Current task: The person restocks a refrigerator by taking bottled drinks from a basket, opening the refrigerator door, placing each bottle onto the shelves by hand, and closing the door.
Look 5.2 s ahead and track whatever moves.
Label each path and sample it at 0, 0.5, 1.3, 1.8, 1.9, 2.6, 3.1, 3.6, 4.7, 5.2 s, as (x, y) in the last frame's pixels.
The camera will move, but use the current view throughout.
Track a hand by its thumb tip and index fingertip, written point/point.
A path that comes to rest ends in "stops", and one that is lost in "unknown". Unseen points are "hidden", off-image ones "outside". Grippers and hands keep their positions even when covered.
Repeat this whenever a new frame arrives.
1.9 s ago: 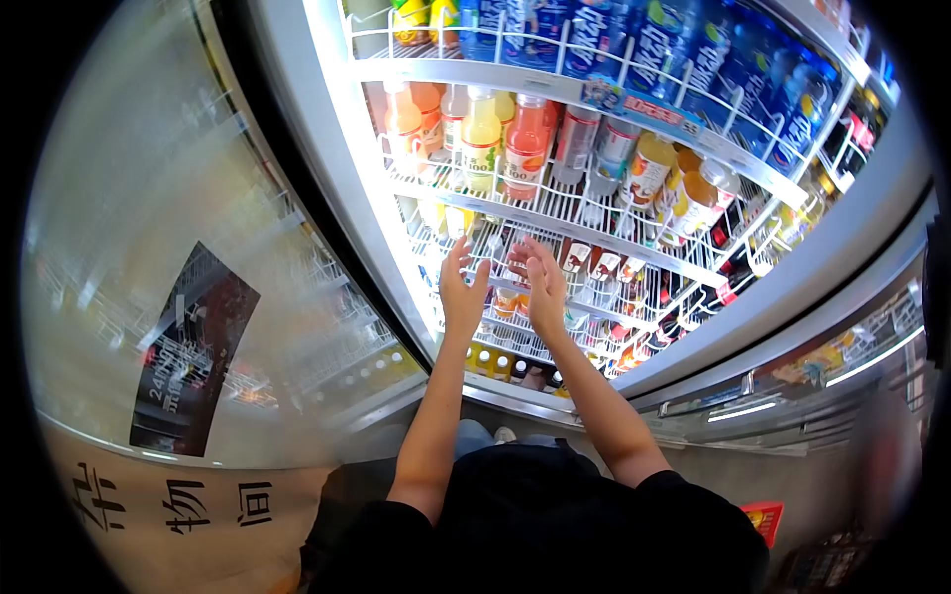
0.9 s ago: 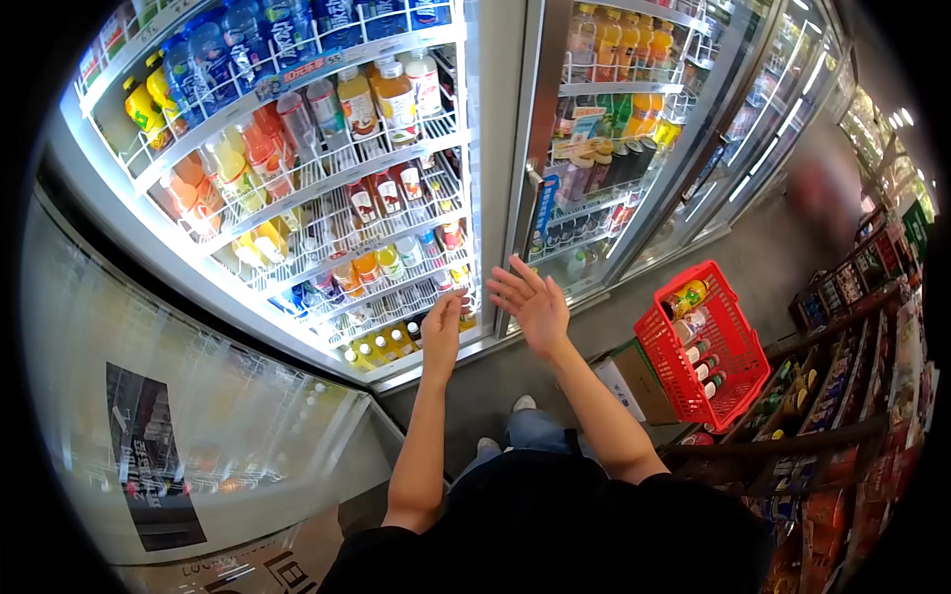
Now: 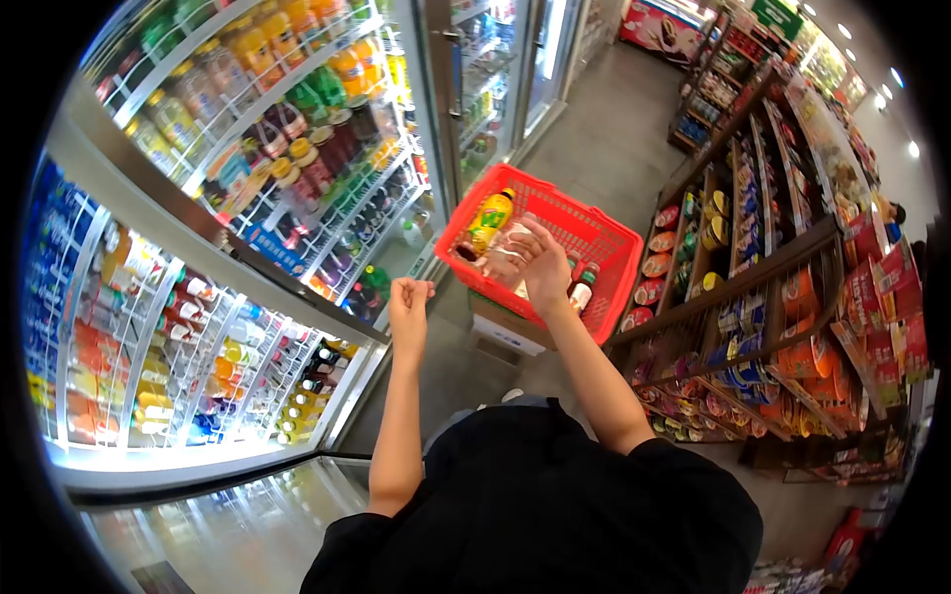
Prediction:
glass refrigerator door: (208, 535) (208, 535) (208, 535) (208, 535) (208, 535) (208, 535) (208, 535) (208, 535) (131, 394) (169, 440)
clear bottle with red and white label: (510, 249) (510, 249) (518, 246) (531, 244) (535, 240) (564, 243) (499, 256) (319, 264) (305, 279) (309, 308)
left hand: (421, 282)/(419, 285) (494, 236)/(500, 236) (512, 247)/(513, 246) (532, 241)/(530, 235) (531, 231)/(532, 237) (555, 232)/(566, 235) (482, 261)/(481, 246) (269, 302)/(271, 289) (205, 281)/(226, 298) (245, 360)/(273, 383)
right hand: (549, 234)/(523, 223) (622, 243)/(601, 228) (518, 246)/(526, 253) (530, 241)/(522, 254) (538, 239)/(529, 247) (590, 252)/(575, 248) (524, 252)/(505, 247) (326, 259)/(316, 260) (300, 274)/(294, 279) (321, 304)/(309, 310)

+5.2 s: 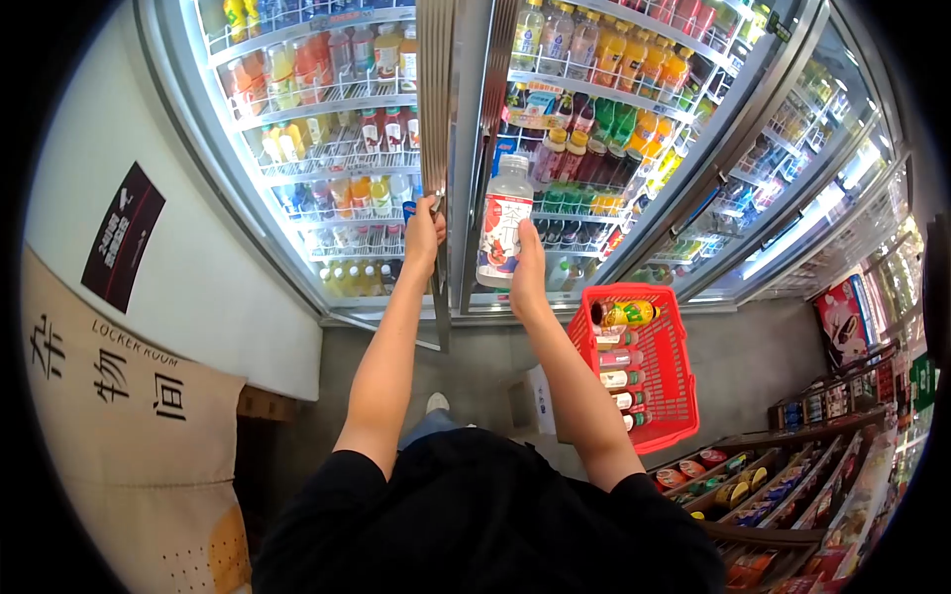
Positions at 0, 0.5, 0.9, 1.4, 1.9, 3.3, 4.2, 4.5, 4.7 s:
glass refrigerator door: (327, 156) (276, 197) (249, 154) (203, 201) (136, 268) (165, 228) stops
clear bottle with red and white label: (505, 223) (492, 270) (488, 247) (431, 249) (396, 230) (415, 91) (443, 50) stops
left hand: (431, 196)/(428, 227) (425, 313)/(421, 311) (406, 213)/(414, 217) (346, 263)/(353, 261) (284, 252)/(294, 251) (400, 121)/(392, 93) (427, 56)/(420, 35) (424, 63)/(422, 48) (425, 70)/(424, 53)
right hand: (528, 227)/(509, 223) (520, 280)/(503, 265) (514, 254)/(498, 243) (448, 253)/(437, 242) (402, 236)/(408, 222) (407, 109)/(418, 86) (430, 53)/(449, 43) (428, 57)/(453, 49) (426, 60)/(452, 51)

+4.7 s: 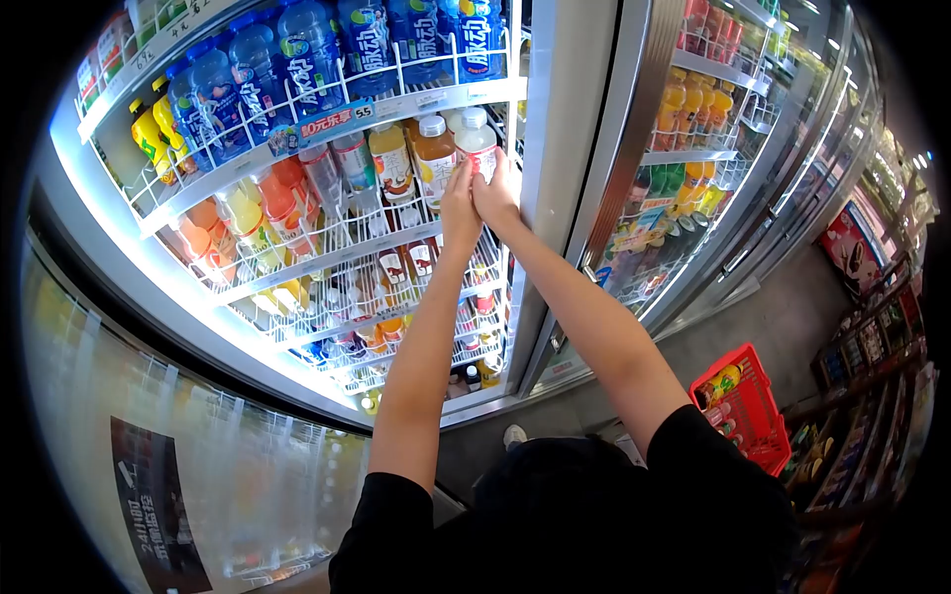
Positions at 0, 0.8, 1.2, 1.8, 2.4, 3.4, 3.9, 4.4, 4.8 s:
yellow-label lemon tea bottle: (718, 385) (718, 385) (718, 385) (718, 385) (718, 385) (722, 385) (719, 408) (743, 421) (752, 433)
left hand: (476, 186)/(467, 158) (469, 308)/(471, 290) (540, 370)/(545, 353) (682, 390)/(686, 379) (754, 412)/(756, 407) (741, 377)/(730, 375) (730, 399)/(725, 399) (749, 415)/(743, 412) (759, 449)/(753, 425)
right hand: (473, 170)/(500, 146) (501, 303)/(502, 271) (591, 366)/(587, 345) (731, 398)/(732, 380) (793, 441)/(795, 428) (744, 385)/(738, 383) (730, 402)/(728, 402) (761, 419)/(754, 418) (771, 436)/(768, 431)

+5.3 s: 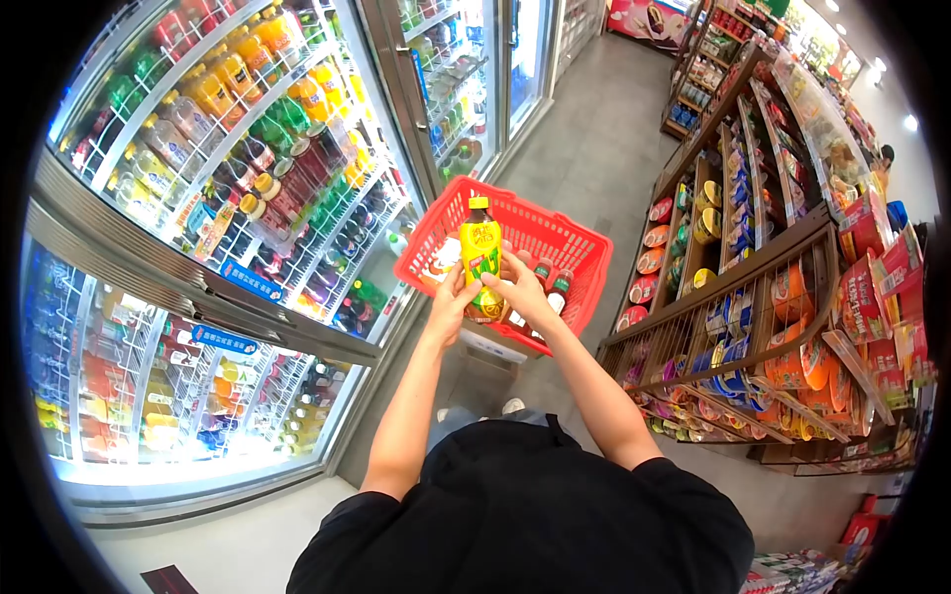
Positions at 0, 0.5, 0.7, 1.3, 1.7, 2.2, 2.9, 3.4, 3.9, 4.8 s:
glass refrigerator door: (186, 386) (186, 386) (186, 386) (122, 387) (126, 388) (124, 406) (189, 519) hidden hidden hidden
yellow-label lemon tea bottle: (480, 260) (401, 266) (351, 273) (240, 305) (248, 323) (279, 331) (282, 402) (253, 418) (200, 444) (158, 509)
left hand: (479, 283)/(470, 258) (393, 291)/(388, 268) (342, 299)/(336, 277) (177, 317)/(209, 311) (184, 310)/(206, 326) (205, 356)/(232, 377) (287, 547)/(307, 536) (222, 470)/(230, 459) (222, 512)/(208, 493) (169, 527)/(159, 520)
right hand: (485, 275)/(495, 247) (397, 286)/(396, 270) (344, 293)/(344, 274) (236, 327)/(234, 310) (242, 347)/(242, 328) (278, 356)/(274, 334) (295, 433)/(281, 403) (265, 450)/(254, 422) (210, 472)/(198, 447) (166, 526)/(149, 506)

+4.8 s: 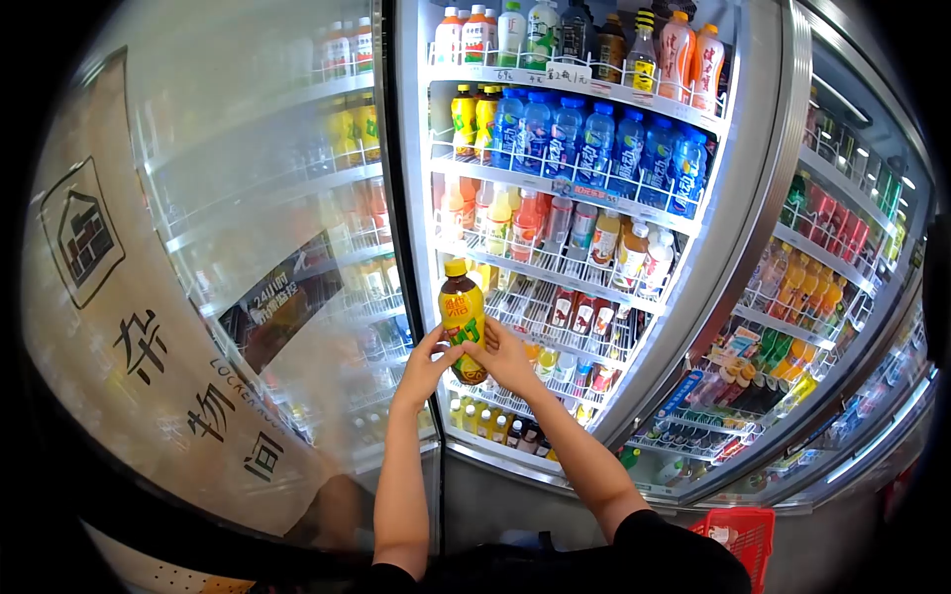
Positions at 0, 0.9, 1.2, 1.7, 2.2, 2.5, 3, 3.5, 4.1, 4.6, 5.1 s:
yellow-label lemon tea bottle: (462, 321) (481, 123) (467, 99) (457, 105) (456, 112) (457, 113) (456, 111) (456, 113) (460, 115) stops
left hand: (462, 349)/(452, 323) (469, 148)/(458, 126) (457, 118)/(448, 96) (458, 115)/(452, 114) (447, 124)/(441, 115) (442, 127)/(441, 121) (450, 131)/(442, 120) (450, 136)/(438, 118) (460, 179)/(447, 166) (464, 215)/(449, 199) (458, 216)/(446, 197)
right hand: (465, 346)/(473, 316) (472, 150)/(483, 130) (460, 119)/(473, 98) (454, 122)/(468, 103) (451, 128)/(476, 107) (451, 131)/(476, 106) (449, 128)/(473, 105) (451, 129)/(475, 107) (456, 130)/(477, 108) (455, 141)/(455, 146) (481, 197)/(489, 179)

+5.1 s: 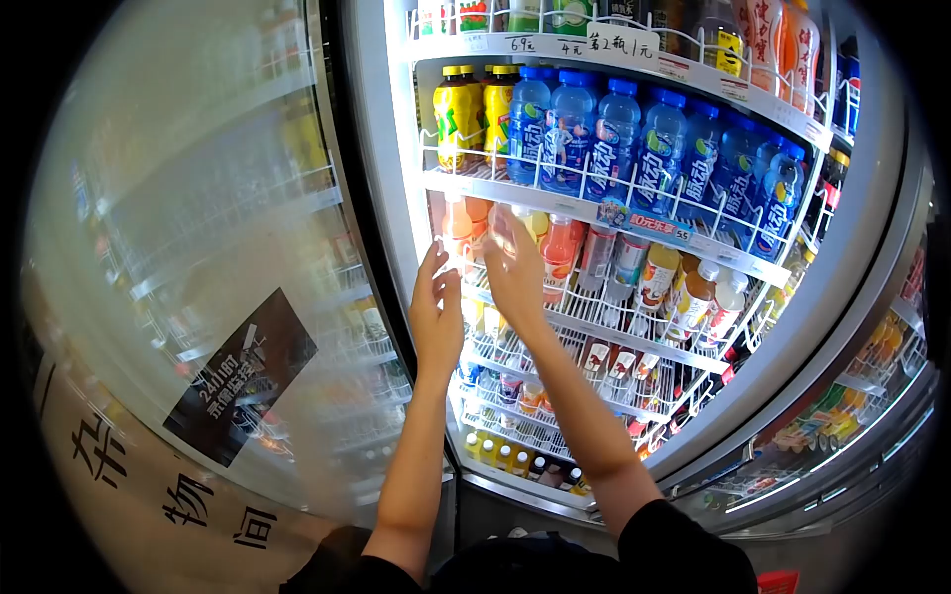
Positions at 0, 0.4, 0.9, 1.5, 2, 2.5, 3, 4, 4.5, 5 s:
left hand: (454, 277)/(435, 245) (442, 378)/(435, 348) (532, 509)/(540, 485) (635, 573)/(646, 555) outside outside outside outside outside outside
right hand: (490, 242)/(503, 210) (561, 382)/(580, 347) (635, 539)/(659, 509) outside unknown

